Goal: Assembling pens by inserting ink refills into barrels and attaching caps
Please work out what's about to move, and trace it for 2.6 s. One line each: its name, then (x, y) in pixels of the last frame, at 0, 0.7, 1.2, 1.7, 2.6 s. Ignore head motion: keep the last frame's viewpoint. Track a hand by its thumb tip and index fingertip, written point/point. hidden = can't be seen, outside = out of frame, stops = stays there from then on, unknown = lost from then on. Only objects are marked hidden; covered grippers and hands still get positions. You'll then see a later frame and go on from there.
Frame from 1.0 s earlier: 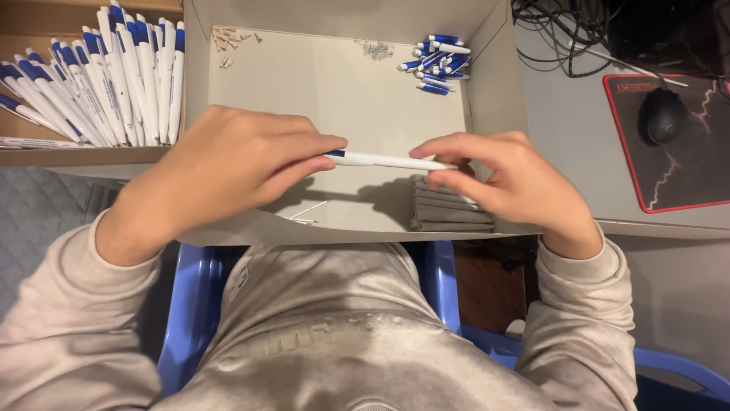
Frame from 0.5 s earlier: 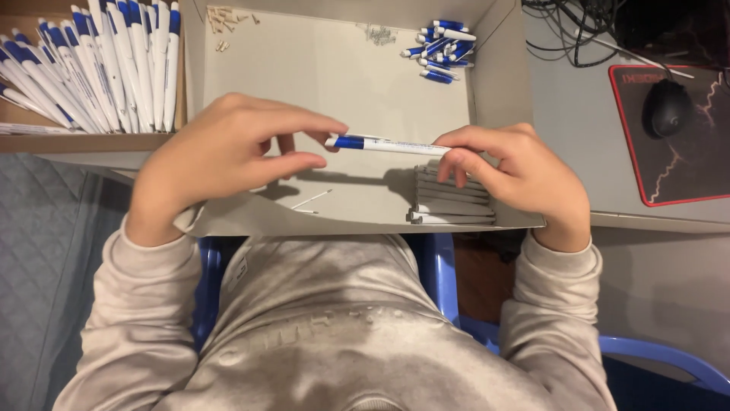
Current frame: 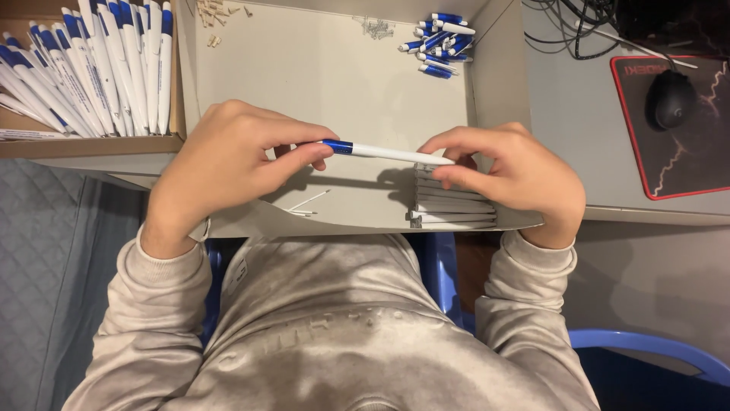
left hand: (326, 148)/(334, 152) (323, 147)/(334, 152) (330, 155)/(337, 152) (331, 165)/(340, 151) (331, 162)/(315, 170)
right hand: (437, 170)/(422, 156) (436, 175)/(421, 158) (438, 172)/(428, 162) (445, 157)/(443, 178) (444, 149)/(456, 176)

